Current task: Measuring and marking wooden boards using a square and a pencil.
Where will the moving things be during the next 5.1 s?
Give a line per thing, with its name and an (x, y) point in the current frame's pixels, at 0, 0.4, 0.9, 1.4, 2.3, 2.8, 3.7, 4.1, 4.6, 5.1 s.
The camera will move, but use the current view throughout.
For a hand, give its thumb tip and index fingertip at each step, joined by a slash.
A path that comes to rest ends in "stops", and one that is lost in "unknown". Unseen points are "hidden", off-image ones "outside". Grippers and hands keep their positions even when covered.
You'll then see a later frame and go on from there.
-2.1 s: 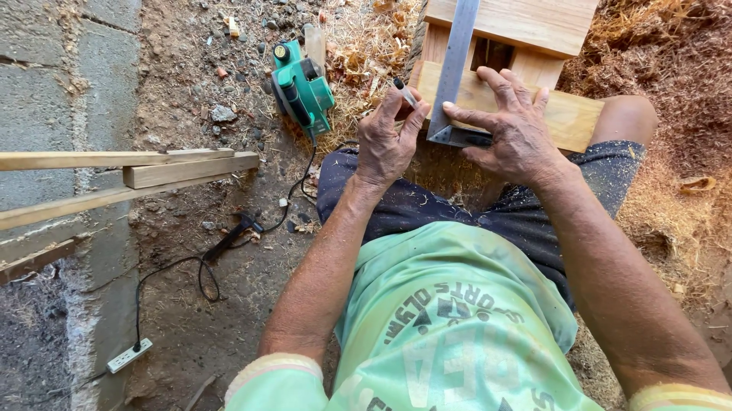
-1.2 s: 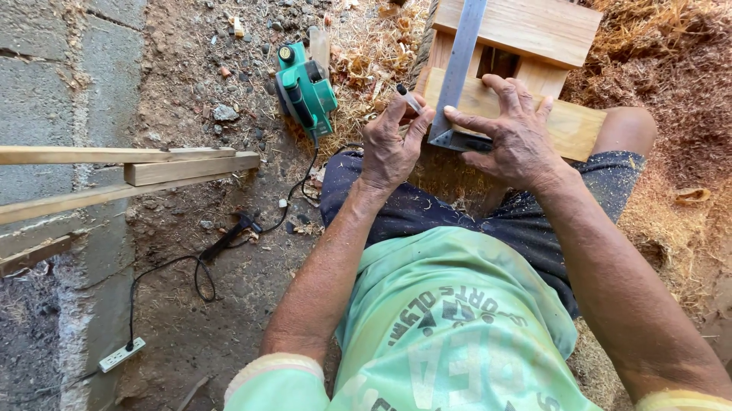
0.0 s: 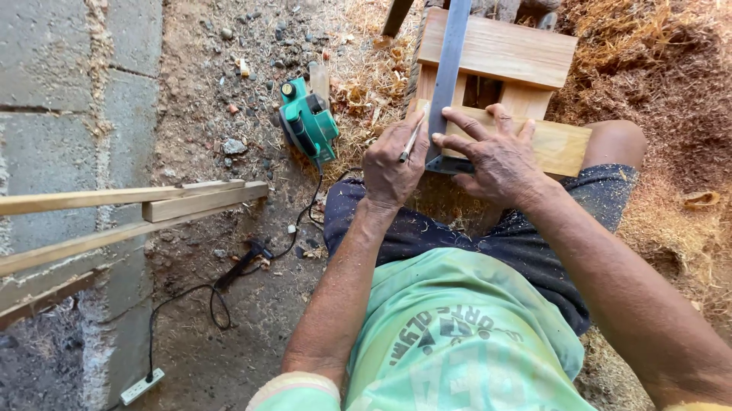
metal try square: (446, 80) (448, 71) (446, 75) (446, 78) (483, 81) (523, 88) (530, 89) (519, 87) (518, 94) (505, 97)
white pen with black cap: (413, 138) (415, 127) (398, 153) (353, 159) (482, 179) (567, 204) (577, 145) (599, 147) (589, 133) (576, 132)
yellowish wooden board: (503, 139) (503, 139) (503, 139) (503, 139) (503, 139) (503, 139) (500, 126) (492, 122) (485, 123) (481, 124)
left hand: (423, 126)/(420, 109) (426, 118)/(424, 103) (415, 144)/(417, 135) (351, 140)/(363, 157) (469, 183)/(473, 167) (466, 167)/(475, 160) (464, 177)/(507, 154) (461, 173)/(503, 147) (463, 176)/(501, 151) (450, 170)/(487, 150)
right hand: (460, 183)/(437, 141) (461, 185)/(437, 141) (460, 185)/(437, 143) (460, 186)/(447, 154) (486, 213)/(496, 189) (604, 180)/(593, 176) (545, 158)/(578, 128) (596, 137)/(588, 129) (579, 141)/(579, 118) (571, 132)/(578, 110)

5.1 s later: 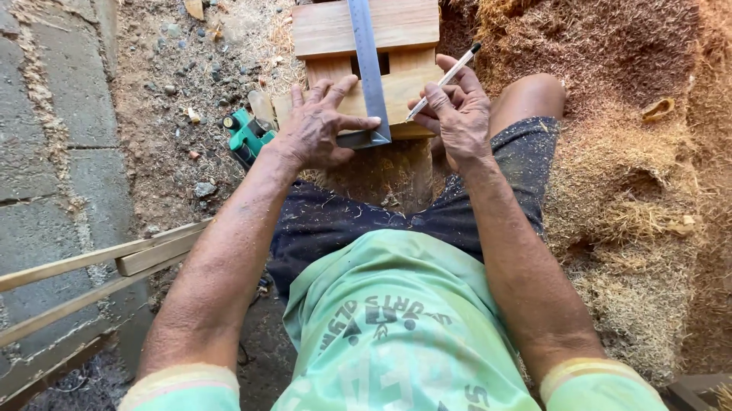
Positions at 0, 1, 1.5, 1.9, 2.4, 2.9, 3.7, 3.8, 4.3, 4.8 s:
metal try square: (369, 71) (374, 75) (374, 75) (375, 74) (376, 69) (382, 66) (386, 67) (386, 65) (383, 49) (380, 42)
white pen with black cap: (444, 81) (436, 90) (434, 90) (434, 88) (432, 90) (430, 87) (429, 87) (428, 87) (450, 90) (417, 84)
left hand: (348, 155)/(376, 126) (350, 151)/(378, 125) (351, 152)/(378, 123) (351, 151)/(378, 122) (351, 151)/(377, 122) (356, 149)/(387, 117) stops
right hand: (433, 83)/(441, 59) (413, 101)/(425, 89) (412, 102)/(424, 90) (411, 102)/(423, 88) (411, 103)/(421, 90) (410, 103)/(423, 89) (407, 104)/(420, 90) (407, 104)/(419, 92) (437, 77)/(438, 76) (403, 78)/(406, 63)

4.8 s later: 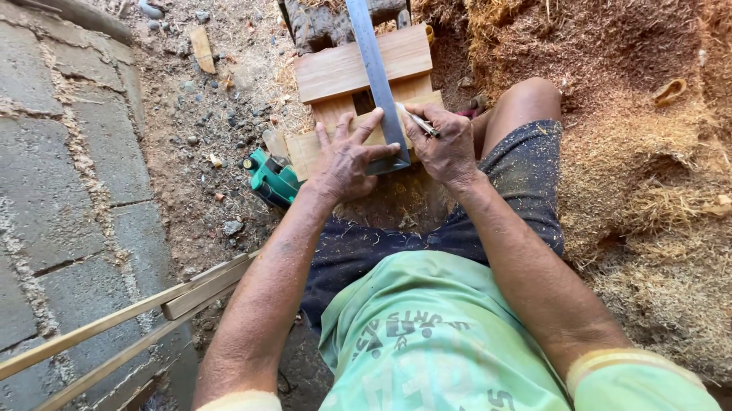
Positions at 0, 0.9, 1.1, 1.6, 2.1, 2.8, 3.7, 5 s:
metal try square: (380, 86) (378, 93) (364, 95) (395, 90) (398, 91) (396, 87) (392, 85) (325, 108)
white pen with black cap: (419, 121) (456, 178) (461, 169) (477, 153) (476, 152) (475, 150) (437, 113) hidden
left hand: (369, 179)/(397, 150) (364, 182)/(391, 152) (353, 187)/(378, 156) (384, 180)/(407, 148) (386, 181)/(411, 149) (387, 182)/(411, 148) (382, 181)/(408, 148) (352, 182)/(333, 182)
right hand: (404, 118)/(406, 104) (440, 178)/(441, 172) (443, 172)/(443, 167) (462, 153)/(459, 154) (461, 152)/(456, 153) (459, 151)/(456, 152) (423, 108)/(424, 101) unknown

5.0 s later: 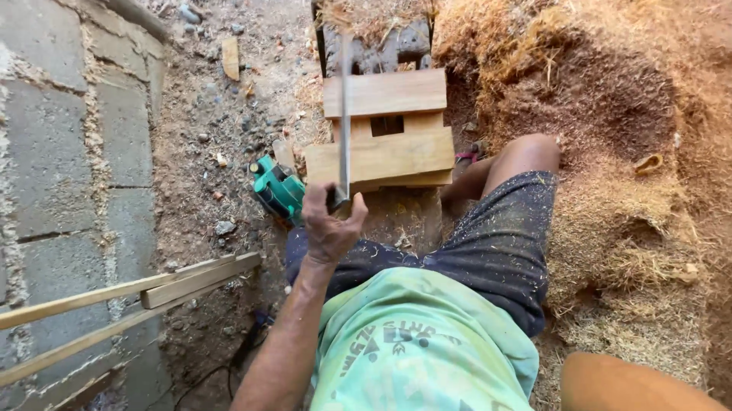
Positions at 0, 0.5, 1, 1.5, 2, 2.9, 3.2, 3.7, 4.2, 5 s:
metal try square: (344, 128) (284, 148) (285, 150) (287, 147) (282, 131) (389, 112) (390, 106) (391, 115) stops
yellowish wooden board: (381, 156) (381, 156) (385, 163) (378, 168) (374, 167) (365, 163) stops
left hand: (358, 199)/(341, 196) (324, 201)/(304, 208) (304, 178)/(297, 181) (306, 179)/(299, 173) (301, 180)/(286, 173) (374, 194)/(390, 171) (381, 186)/(399, 165) (384, 191)/(399, 166) stops

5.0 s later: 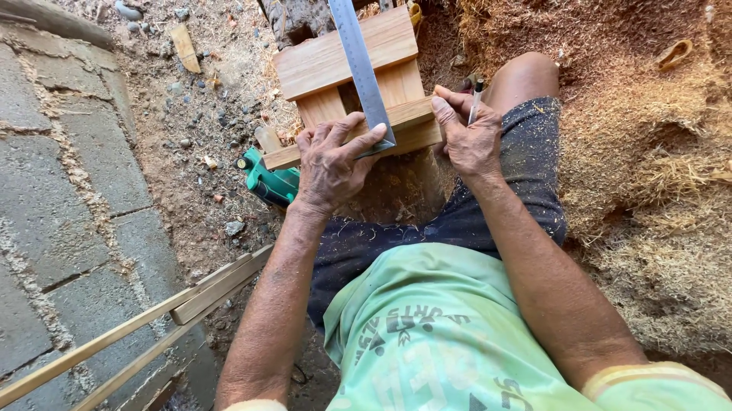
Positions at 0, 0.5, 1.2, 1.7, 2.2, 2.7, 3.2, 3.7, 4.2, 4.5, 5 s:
metal try square: (363, 73) (363, 73) (359, 70) (361, 73) (363, 74) (285, 106) (298, 122) (287, 129) stops
white pen with black cap: (475, 103) (477, 105) (425, 134) (413, 144) (449, 153) (385, 132) (330, 188) (337, 194) stops
yellowish wooden board: (350, 134) (351, 135) (352, 136) (351, 137) (354, 137) (340, 152) (358, 173) (360, 164) stops
left hand: (374, 164)/(383, 130) (372, 163)/(384, 130) (362, 160)/(382, 132) (361, 158)/(383, 134) (369, 157)/(377, 135) (274, 180)/(259, 168) (342, 194)/(332, 190) (346, 183)/(340, 178) stops
right hand: (437, 100)/(436, 89) (444, 98)/(445, 87) (408, 128)/(406, 108) (397, 141)/(393, 124) (431, 149)/(435, 146) (374, 145)/(378, 127) (350, 219)/(304, 178) (354, 200)/(309, 192) stops

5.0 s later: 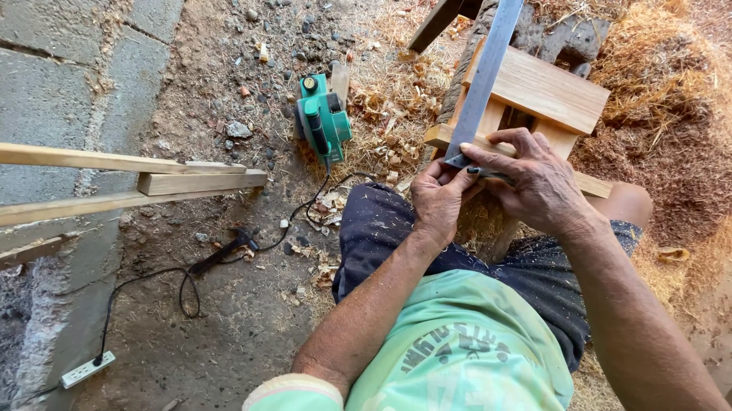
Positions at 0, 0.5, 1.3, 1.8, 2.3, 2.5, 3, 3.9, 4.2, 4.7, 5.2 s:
white pen with black cap: (488, 174) (490, 174) (490, 173) (491, 173) (491, 173) (491, 174) (492, 175) (469, 179) (422, 151) (440, 152) (398, 163)
left hand: (471, 167)/(467, 161) (473, 168)/(468, 161) (474, 168)/(468, 160) (472, 169)/(469, 161) (472, 170)/(469, 162) (473, 170)/(469, 163) (486, 195)/(465, 183) (448, 173)/(460, 175) (418, 154)/(415, 146) (445, 159)/(443, 142) (401, 153)/(407, 159)

